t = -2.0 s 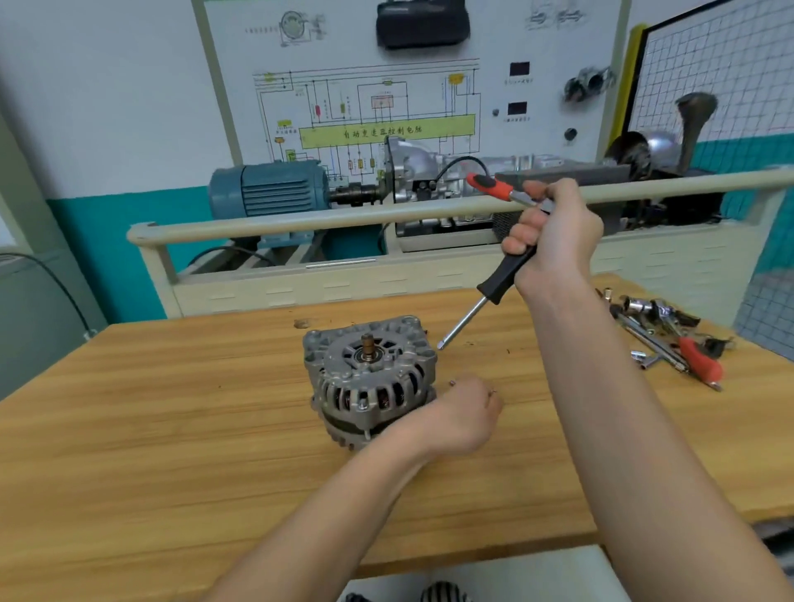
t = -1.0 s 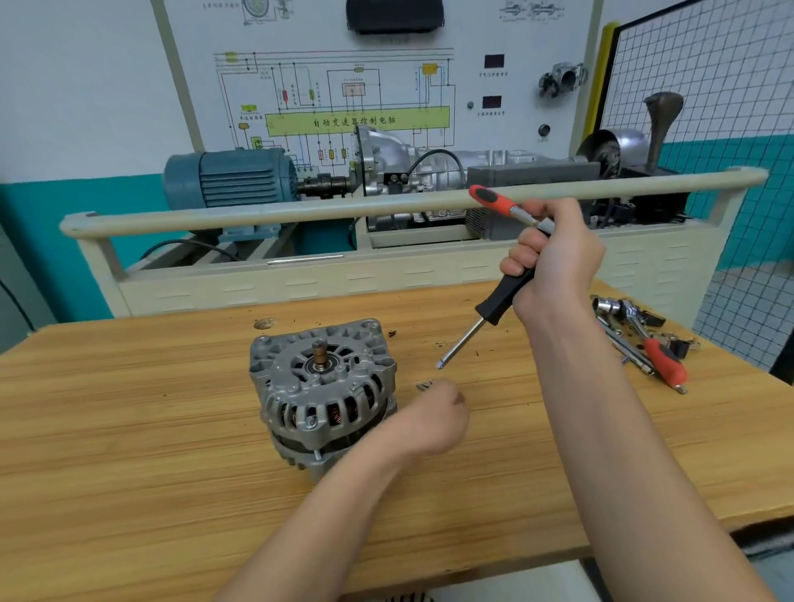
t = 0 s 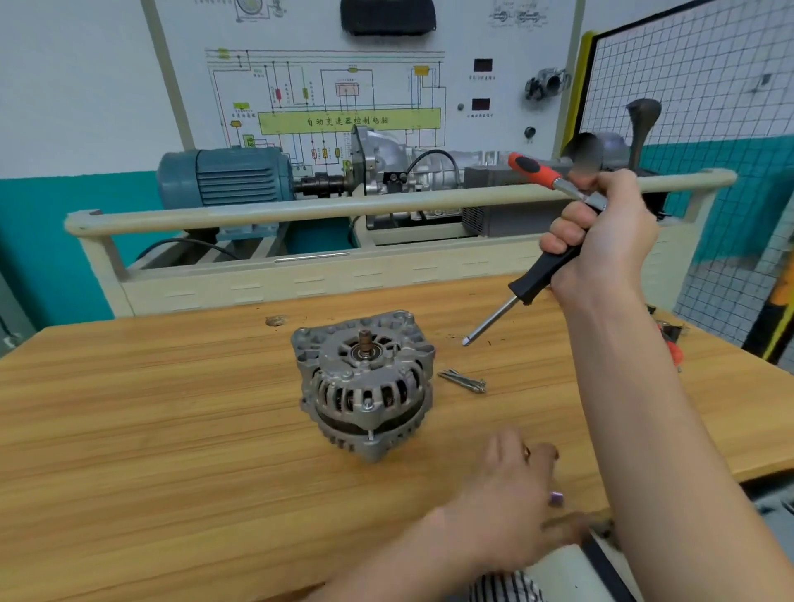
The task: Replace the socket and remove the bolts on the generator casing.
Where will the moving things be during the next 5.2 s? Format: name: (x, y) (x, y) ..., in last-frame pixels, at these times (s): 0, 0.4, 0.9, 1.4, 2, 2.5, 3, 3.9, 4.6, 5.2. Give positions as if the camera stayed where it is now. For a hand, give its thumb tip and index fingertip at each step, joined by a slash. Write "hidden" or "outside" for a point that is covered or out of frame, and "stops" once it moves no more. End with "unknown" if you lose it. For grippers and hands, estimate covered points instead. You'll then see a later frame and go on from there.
red-handled ratchet with black extension driver: (546, 267) (557, 270) (539, 278) (552, 260) (488, 236) (453, 235) (415, 224) (388, 287) (376, 298) (366, 302)
small chrome socket: hidden hidden hidden hidden (404, 329) (377, 327) (357, 316) (364, 394) stops
small chrome socket: (556, 499) hidden hidden hidden (457, 401) stops
left hand: (577, 507)/(544, 461) (550, 469)/(520, 452) (457, 406)/(467, 382) (472, 361)/(500, 352) (416, 335)/(409, 308) (392, 330)/(384, 360) (365, 306)/(364, 337) (349, 352)/(356, 351) (398, 330)/(392, 343) (390, 325)/(361, 333)
right hand: (581, 184)/(579, 186) (590, 188)/(585, 187) (560, 209)/(556, 210) (582, 180)/(577, 181) (520, 147)/(512, 146) (479, 148)/(469, 146) (443, 134)/(432, 134) (381, 199)/(368, 208) (369, 185)/(355, 212) (348, 183)/(335, 213)

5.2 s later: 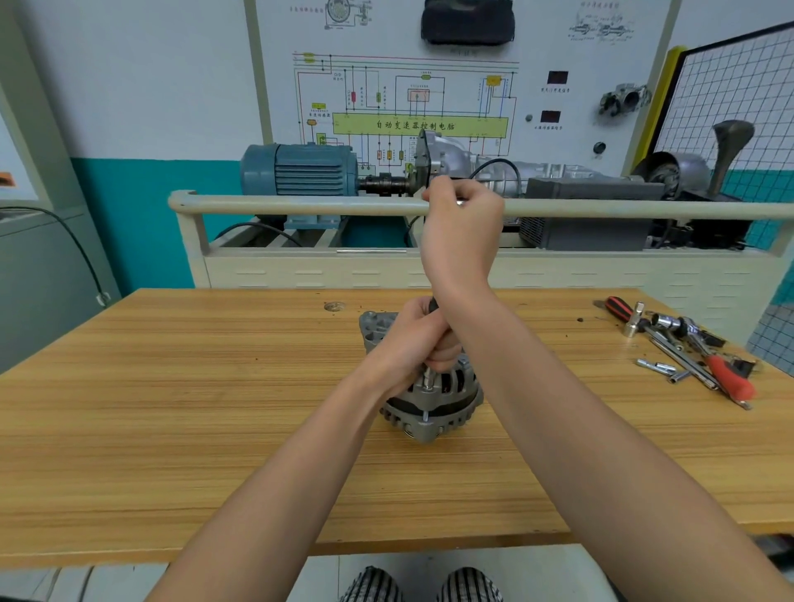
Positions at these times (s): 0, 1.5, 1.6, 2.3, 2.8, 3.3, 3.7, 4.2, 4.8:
red-handled ratchet with black extension driver: (440, 292) (443, 276) (454, 276) (502, 284) (514, 281) (504, 288) (488, 287) stops
grey metal generator: (424, 382) (457, 382) (457, 382) (444, 377) (436, 374) stops
small chrome socket: (428, 379) (429, 368) (433, 371) (482, 376) (496, 374) stops
left hand: (458, 316)/(432, 319) (428, 315)/(428, 310) (426, 313)/(425, 304) (422, 325)/(384, 333) (435, 305)/(391, 322) (458, 325)/(394, 324) (454, 325)/(403, 337) (454, 325)/(410, 338) (458, 324)/(415, 342)
right hand: (441, 181)/(424, 207) (430, 196)/(437, 212) (445, 200)/(455, 213) (500, 183)/(501, 212) (523, 180)/(515, 202) (505, 185)/(497, 201) (462, 195)/(474, 218) (462, 198)/(470, 218) (464, 202)/(475, 220)

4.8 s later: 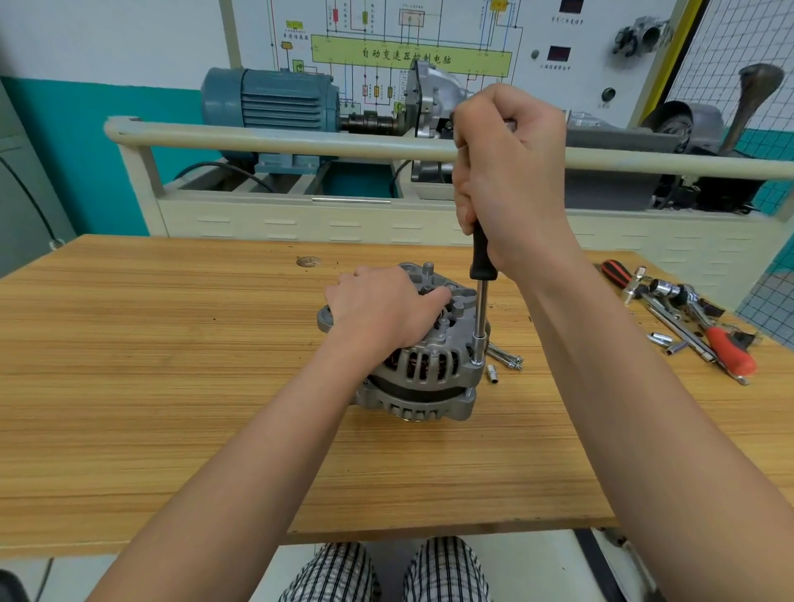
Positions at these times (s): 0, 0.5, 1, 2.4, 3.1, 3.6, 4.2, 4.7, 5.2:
red-handled ratchet with black extension driver: (483, 240) (490, 241) (477, 240) (431, 227) (441, 242) (483, 245) (418, 254) (486, 245) (521, 242)
small chrome socket: (478, 350) (479, 349) (476, 349) (415, 348) (418, 356) (458, 355) (452, 355) (470, 352) (485, 342)
left hand: (442, 286)/(391, 305) (440, 284)/(384, 302) (447, 282)/(390, 308) (475, 305)/(431, 297) (428, 292)/(430, 294) (448, 291)/(390, 271) (426, 289)/(396, 291) (439, 291)/(381, 294) (439, 298)/(361, 289)
right hand: (456, 123)/(469, 147) (473, 106)/(516, 110) (445, 129)/(459, 164) (392, 122)/(358, 125) (436, 127)/(441, 121) (480, 130)/(486, 110) (350, 160)/(343, 154) (469, 131)/(460, 118) (539, 128)/(538, 112)

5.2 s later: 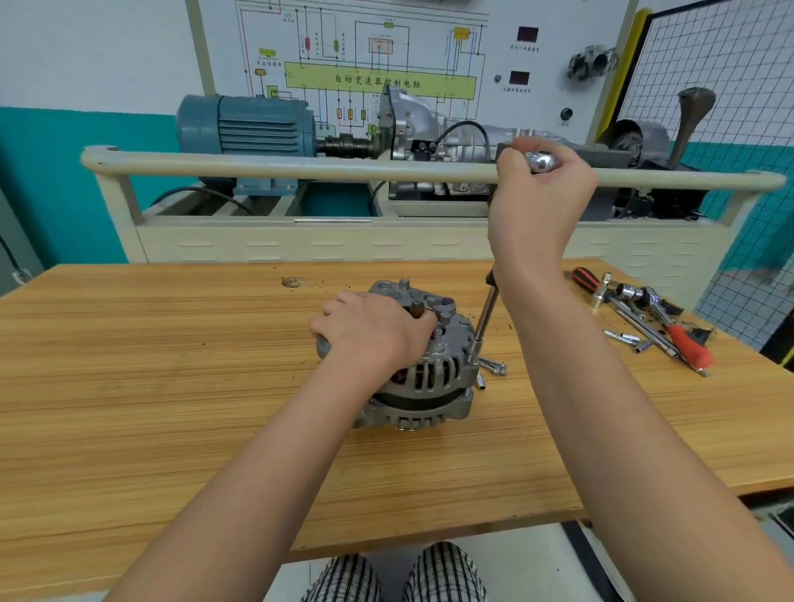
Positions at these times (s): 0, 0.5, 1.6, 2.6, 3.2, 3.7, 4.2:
red-handled ratchet with black extension driver: (500, 258) (502, 256) (495, 261) (437, 259) (402, 244) (392, 235) (375, 228)
small chrome socket: (474, 351) (476, 348) (475, 351) (430, 367) (404, 364) (401, 366) (381, 357)
left hand: (427, 312)/(352, 307) (427, 312)/(354, 307) (430, 306)/(365, 311) (448, 312)/(401, 320) (396, 323)/(433, 284) (439, 267)/(393, 277) (414, 265)/(380, 273)
right hand: (510, 159)/(508, 145) (514, 159)/(515, 142) (492, 164)/(494, 148) (392, 193)/(378, 169) (354, 162)/(346, 163) (399, 155)/(389, 196) (523, 109)/(525, 127)

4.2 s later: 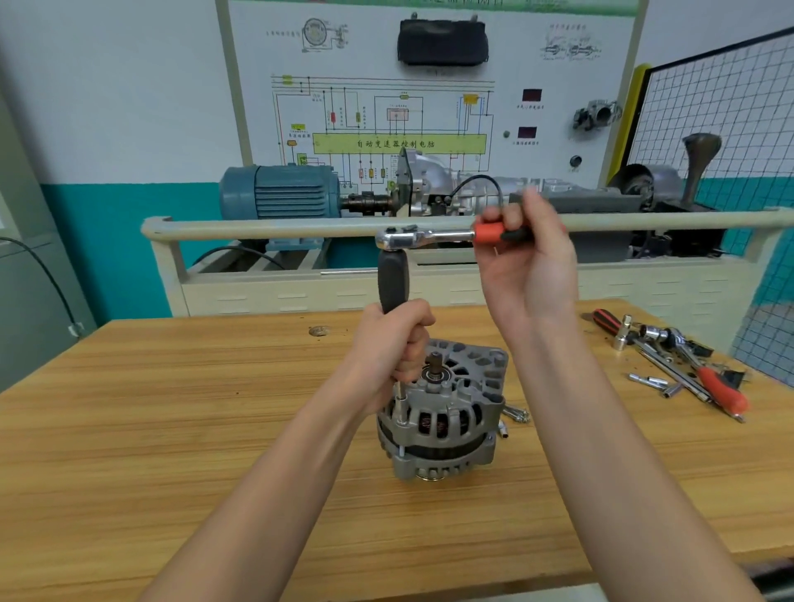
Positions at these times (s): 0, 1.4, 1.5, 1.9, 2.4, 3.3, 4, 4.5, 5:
left hand: (431, 322)/(400, 332) (428, 284)/(402, 292) (437, 286)/(410, 296) (431, 281)/(398, 291) (439, 283)/(412, 292) (444, 285)/(414, 288) (420, 270)/(403, 282) (449, 285)/(412, 303) (424, 282)/(398, 295)
right hand: (519, 189)/(521, 205) (512, 186)/(516, 264) (520, 181)/(539, 240) (503, 189)/(525, 233) (505, 170)/(528, 237) (538, 197)/(551, 263) (447, 205)/(463, 257) (501, 200)/(522, 237) (489, 191)/(503, 258)

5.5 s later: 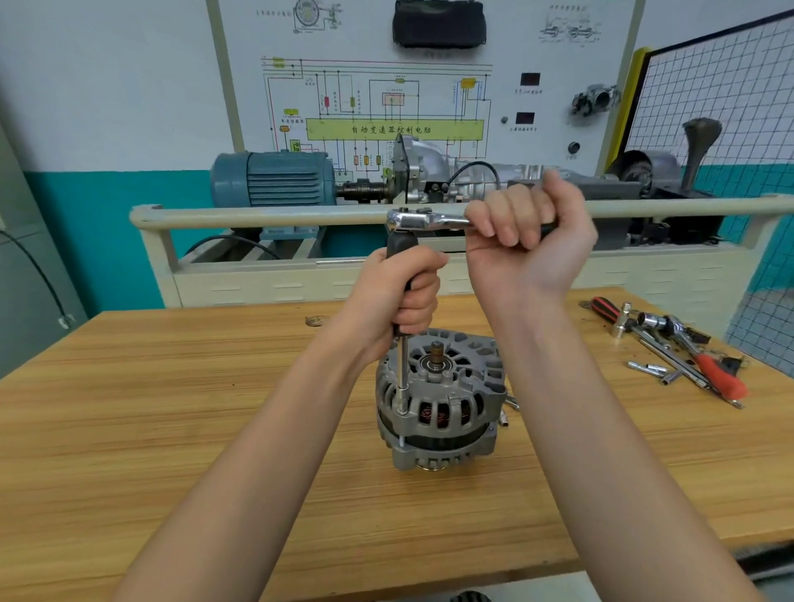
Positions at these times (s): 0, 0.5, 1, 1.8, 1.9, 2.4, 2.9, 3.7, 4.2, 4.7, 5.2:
red-handled ratchet with black extension driver: (402, 284) (398, 286) (404, 283) (417, 286) (418, 287) (401, 282) (403, 285) (416, 284) (419, 284) (421, 285) (404, 281)
small chrome socket: (402, 400) (404, 402) (405, 401) (417, 405) (409, 402) (402, 399) (400, 399) (411, 404) (451, 407) (409, 403) (394, 398)
left hand: (445, 261)/(408, 284) (449, 262)/(416, 285) (435, 261)/(414, 279) (455, 268)/(423, 281) (450, 267)/(427, 277) (454, 262)/(421, 280) (436, 247)/(415, 267) (450, 251)/(428, 258) (473, 262)/(424, 281) (450, 268)/(427, 269) (458, 259)/(419, 277)
right hand: (526, 172)/(546, 224) (520, 161)/(545, 218) (501, 175)/(513, 233) (554, 174)/(568, 232) (550, 190)/(553, 256) (497, 179)/(522, 217) (474, 197)/(487, 251) (491, 200)/(499, 247) (505, 154)/(531, 199) (558, 178)/(560, 251) (508, 186)/(529, 225)

